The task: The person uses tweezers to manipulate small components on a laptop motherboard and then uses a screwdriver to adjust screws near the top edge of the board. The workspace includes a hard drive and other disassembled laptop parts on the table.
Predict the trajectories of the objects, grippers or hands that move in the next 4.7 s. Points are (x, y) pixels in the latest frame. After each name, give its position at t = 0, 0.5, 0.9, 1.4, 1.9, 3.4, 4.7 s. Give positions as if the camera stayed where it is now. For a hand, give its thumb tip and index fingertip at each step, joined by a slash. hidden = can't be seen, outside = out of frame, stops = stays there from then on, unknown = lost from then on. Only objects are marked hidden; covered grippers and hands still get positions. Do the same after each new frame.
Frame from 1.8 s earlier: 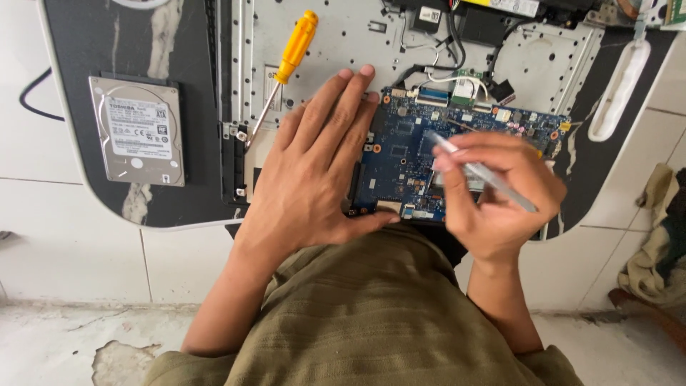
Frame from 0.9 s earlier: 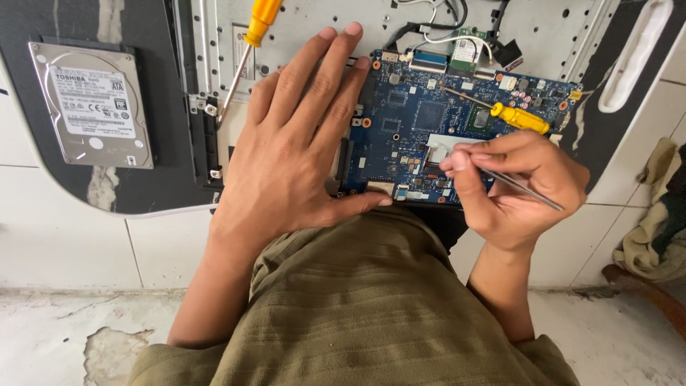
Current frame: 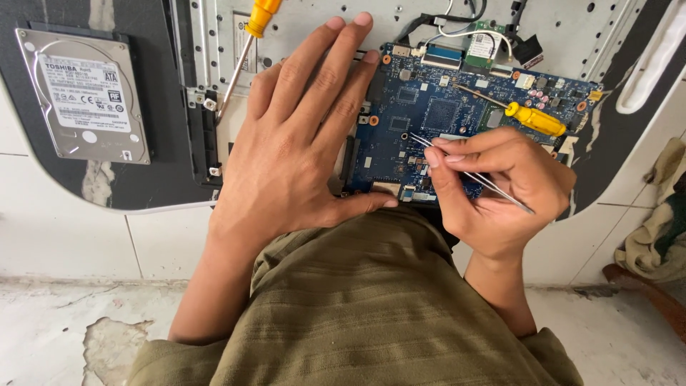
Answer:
metal tweezers: (473, 175) (467, 173) (514, 176) (503, 191) (546, 173) (489, 180) (491, 182)
left hand: (412, 198)/(375, 55) (415, 202)/(377, 56) (417, 205)/(377, 54) (418, 198)/(382, 50) (408, 191)/(396, 143) (392, 197)/(347, 131) (391, 196)/(347, 131)
right hand: (429, 145)/(452, 164) (423, 145)/(446, 162) (469, 150)/(492, 151) (457, 162)/(483, 159) (507, 140)/(525, 147) (449, 147)/(470, 163) (452, 150)/(470, 167)

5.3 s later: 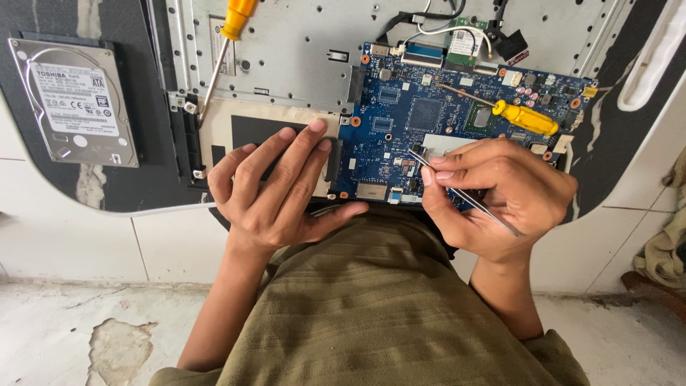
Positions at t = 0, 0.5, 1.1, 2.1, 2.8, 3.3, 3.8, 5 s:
metal tweezers: (465, 194) (465, 195) (459, 191) (572, 196) (519, 191) (541, 199) (532, 189) (462, 165)
left hand: (370, 207)/(327, 142) (370, 208)/(329, 141) (370, 208)/(329, 141) (371, 211)/(328, 140) (370, 207)/(327, 144) (371, 208)/(321, 148) (343, 172)/(330, 147) (340, 175)/(333, 150)
right hand: (426, 164)/(445, 178) (427, 162)/(443, 178) (420, 163)/(441, 177) (528, 163)/(560, 175) (467, 161)/(482, 157) (495, 162)/(510, 165) (482, 140)/(494, 154) (433, 123)/(448, 152)

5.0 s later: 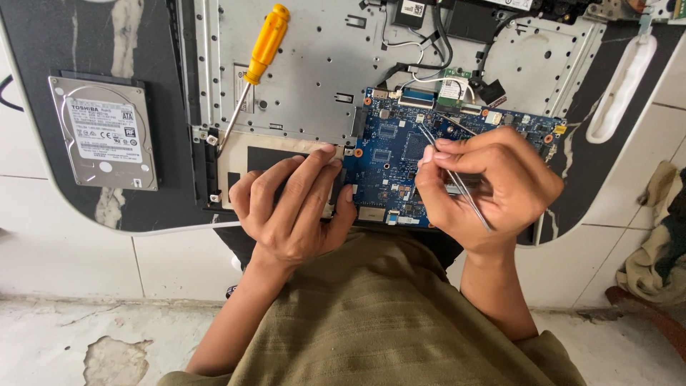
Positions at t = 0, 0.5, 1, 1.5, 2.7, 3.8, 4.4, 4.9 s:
metal tweezers: (456, 177) (458, 178) (458, 177) (460, 176) (464, 179) (572, 196) (624, 160) (658, 186)
small yellow-handled screwdriver: (469, 131) (469, 131) (469, 131) (469, 131) (469, 131) (531, 134) (531, 71) (531, 71)
right hand: (429, 139)/(443, 165) (430, 139)/(447, 164) (430, 137)/(445, 161) (438, 141)/(449, 163) (439, 142)/(449, 164) (565, 141)/(569, 136) (616, 107)/(620, 88) (615, 173)/(613, 165)

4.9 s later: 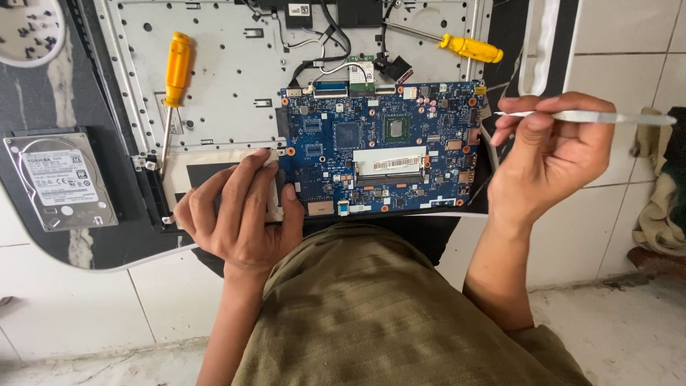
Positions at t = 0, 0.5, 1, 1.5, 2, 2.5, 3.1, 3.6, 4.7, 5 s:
metal tweezers: (584, 116) (576, 127) (572, 128) (537, 114) (562, 116) (521, 139) (515, 148) (539, 173) (493, 159) (498, 153)
right hand: (539, 112)/(545, 107) (530, 111)/(544, 115) (546, 103)/(555, 120) (512, 95)/(525, 115) (524, 97)/(538, 110) (485, 124)/(506, 130) (480, 125)/(494, 135) (514, 154)/(521, 156) (463, 135)/(481, 143) (472, 126)/(487, 140)

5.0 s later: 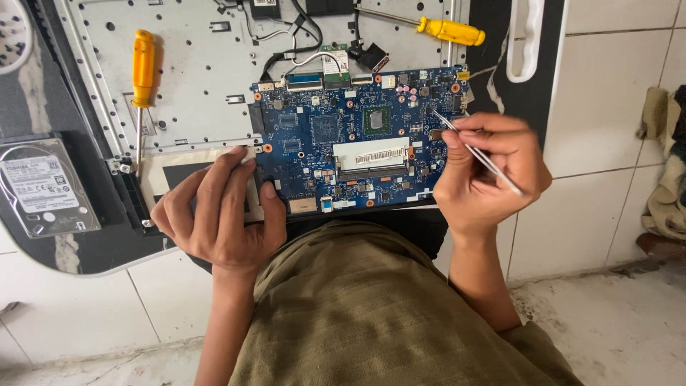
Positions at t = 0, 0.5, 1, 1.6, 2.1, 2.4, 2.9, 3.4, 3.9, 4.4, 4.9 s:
metal tweezers: (479, 153) (503, 132) (501, 130) (503, 130) (549, 134) (526, 147) (512, 141) stops
right hand: (451, 127)/(469, 140) (467, 109)/(493, 122) (467, 106)/(489, 123) (470, 108)/(491, 124) (512, 117)/(529, 125) (509, 136)/(515, 140) (494, 125)/(501, 138) (499, 122)/(507, 140) (497, 120)/(507, 139) stops

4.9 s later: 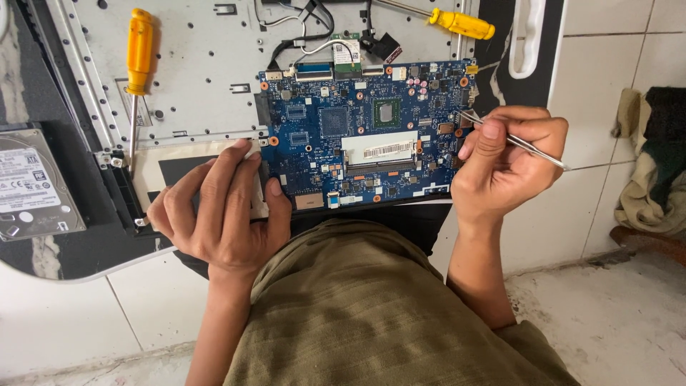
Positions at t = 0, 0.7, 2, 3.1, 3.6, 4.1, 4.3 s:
metal tweezers: (514, 140) (519, 142) (517, 149) (519, 151) (509, 160) (519, 146) (514, 142)
right hand: (496, 117)/(503, 135) (504, 125)/(507, 135) (481, 128)/(497, 136) (484, 123)/(499, 132) (474, 136)/(497, 141) (480, 130)/(497, 128) (482, 129)/(496, 134)

